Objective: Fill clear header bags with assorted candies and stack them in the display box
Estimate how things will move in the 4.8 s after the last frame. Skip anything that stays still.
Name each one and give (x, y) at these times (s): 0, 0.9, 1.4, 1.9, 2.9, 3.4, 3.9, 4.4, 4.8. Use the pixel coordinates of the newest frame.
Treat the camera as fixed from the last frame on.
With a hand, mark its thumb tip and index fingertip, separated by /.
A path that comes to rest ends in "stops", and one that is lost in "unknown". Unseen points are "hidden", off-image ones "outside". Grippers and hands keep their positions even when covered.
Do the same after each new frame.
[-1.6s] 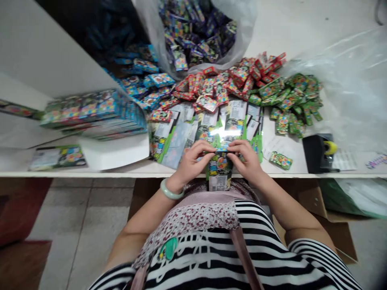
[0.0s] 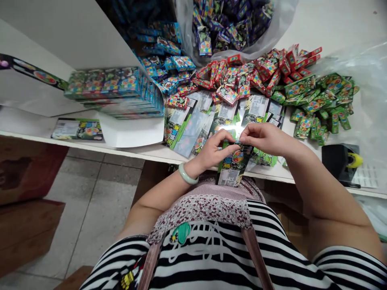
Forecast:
clear candy bag with green-black card: (233, 164) (87, 72) (89, 75) stops
clear candy bag with green-black card: hidden hidden hidden (248, 130) (263, 138) (258, 136) (239, 126) (240, 129) (232, 146)
left hand: (238, 147)/(233, 145) (78, 100)/(60, 71) (132, 102)/(105, 75) (239, 152)/(242, 135) (246, 146)/(247, 120) (248, 137)/(252, 126) (225, 121)/(229, 112) (226, 142)/(228, 139) (223, 131)/(221, 115)
right hand: (235, 142)/(243, 144) (241, 132)/(241, 132) (248, 140)/(246, 140) (247, 118)/(254, 97) (276, 114)/(277, 115) (271, 133)/(264, 136) (258, 123)/(264, 100) (242, 137)/(247, 133) (239, 166)/(235, 157)

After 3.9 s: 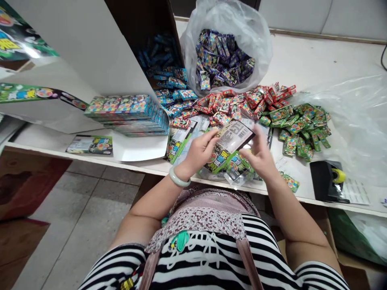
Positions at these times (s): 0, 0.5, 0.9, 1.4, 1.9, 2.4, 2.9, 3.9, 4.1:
clear candy bag with green-black card: (230, 143) (232, 145) (225, 161) (231, 176) (232, 178) (229, 181) (226, 183) (229, 179) (229, 178)
left hand: (218, 139)/(221, 132) (220, 157)/(222, 155) (217, 147)/(216, 135) (219, 159)/(222, 150) (224, 154)/(224, 146) (227, 157)/(224, 155) (223, 164)/(221, 164) (224, 157)/(223, 155) (224, 156)/(223, 154)
right hand: (244, 141)/(249, 123) (233, 152)/(238, 149) (231, 178)/(229, 171) (244, 165)/(245, 150) (247, 158)/(247, 150) (238, 161)/(241, 159) (238, 170)/(237, 167) (292, 160)/(291, 159) (287, 161)/(286, 162)

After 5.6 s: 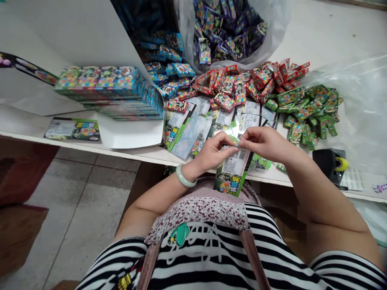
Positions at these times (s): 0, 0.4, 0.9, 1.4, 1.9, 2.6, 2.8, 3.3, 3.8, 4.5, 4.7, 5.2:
clear candy bag with green-black card: (233, 170) (233, 170) (224, 129) (220, 135) (224, 137) (220, 130) (221, 134) (227, 140) (228, 143) (230, 149) (229, 149) (232, 148)
small green candy box: (294, 133) (294, 133) (294, 133) (294, 133) (289, 138) (279, 126) (275, 128) (278, 127) (272, 133) (262, 152) (264, 151) (261, 151)
left hand: (238, 149)/(232, 147) (237, 151)/(235, 144) (207, 124)/(199, 114) (207, 139)/(197, 124) (217, 142)/(214, 126) (218, 147)/(217, 117) (216, 150)/(217, 119) (219, 156)/(222, 123) (218, 160)/(224, 126) (219, 164)/(226, 132) (218, 166)/(225, 132) (221, 166)/(229, 134)
right hand: (235, 144)/(244, 147) (230, 146)/(233, 146) (321, 130)/(330, 120) (312, 124)/(307, 120) (276, 143)/(282, 128) (273, 136)/(276, 139) (267, 142)/(270, 135) (262, 143)/(269, 116) (263, 147)/(260, 123) (260, 162)/(250, 146) (260, 164)/(250, 147) (253, 160)/(245, 142)

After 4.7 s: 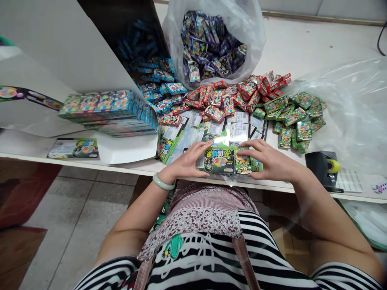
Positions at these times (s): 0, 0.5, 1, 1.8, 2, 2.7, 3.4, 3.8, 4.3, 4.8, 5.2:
clear candy bag with green-black card: (219, 159) (222, 158) (218, 151) (185, 137) (187, 136) (208, 148) (208, 148) (198, 141) (189, 134) (196, 142) (203, 144)
small red candy box: (215, 114) (215, 114) (215, 114) (220, 113) (231, 134) (233, 148) (221, 147) hidden hidden hidden hidden
small purple candy box: (193, 71) (193, 71) (193, 71) (193, 71) (193, 71) (193, 71) (193, 71) (193, 71) (211, 79) (241, 129) (236, 135)
left hand: (210, 176)/(214, 143) (212, 175)/(217, 144) (213, 170)/(214, 140) (193, 155)/(178, 125) (194, 155)/(178, 123) (205, 166)/(204, 134) (210, 168)/(208, 135) (201, 160)/(191, 126) (193, 152)/(182, 121) (199, 158)/(192, 130) (204, 161)/(201, 132)
right hand: (249, 171)/(237, 156) (243, 168)/(233, 151) (226, 162)/(225, 151) (220, 119)/(220, 115) (236, 133)/(231, 132) (238, 157)/(230, 139) (222, 154)/(215, 143) (212, 78)/(212, 75) (217, 73)/(222, 78) (244, 135)/(250, 133) (237, 148)/(236, 127)

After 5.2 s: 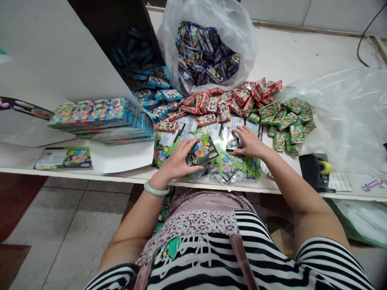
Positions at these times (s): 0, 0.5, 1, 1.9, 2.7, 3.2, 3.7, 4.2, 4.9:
clear candy bag with green-black card: (201, 151) (206, 154) (208, 159) (211, 157) (187, 150) (170, 147) (191, 149) (197, 151) (212, 159)
small purple candy box: (233, 139) (228, 150) (232, 161) (230, 153) hidden hidden hidden hidden hidden
small blue candy box: (172, 95) (172, 95) (172, 95) (172, 95) (172, 95) (188, 103) (231, 132) (238, 142) (234, 157)
left hand: (203, 168)/(199, 138) (205, 170)/(206, 140) (205, 176)/(208, 145) (209, 176)/(212, 146) (193, 177)/(179, 137) (178, 166)/(160, 135) (197, 167)/(186, 137) (200, 167)/(191, 138) (210, 177)/(213, 146)
right hand: (235, 152)/(233, 132) (233, 160)/(223, 143) (238, 170)/(225, 156) (232, 163)/(220, 147) (177, 108)/(175, 105) (187, 94)/(189, 91) (238, 131)/(237, 123) (240, 152)/(239, 146) (239, 168)/(226, 150)

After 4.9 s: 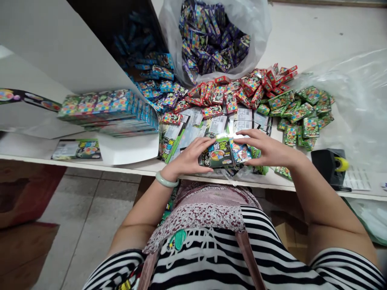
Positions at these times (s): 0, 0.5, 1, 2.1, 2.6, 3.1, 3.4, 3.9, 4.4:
clear candy bag with green-black card: (218, 153) (219, 154) (225, 154) (223, 175) (225, 175) (223, 176) (220, 177) (222, 179) (225, 174)
small blue candy box: (240, 151) (240, 151) (235, 145) (228, 155) (229, 154) (227, 157) (224, 156) (228, 158) hidden
left hand: (214, 171)/(218, 139) (216, 173)/(219, 142) (227, 170)/(219, 141) (216, 169)/(215, 154) (219, 154)/(217, 145) (223, 154)/(220, 154) (217, 159)/(216, 163) (219, 164)/(222, 163) (217, 154)/(218, 153)
right hand: (245, 162)/(232, 143) (237, 165)/(225, 144) (233, 159)/(229, 140) (239, 165)/(246, 155) (238, 157)/(241, 153) (228, 156)/(234, 155) (229, 161)/(233, 165) (235, 164)/(235, 164) (287, 146)/(283, 144)

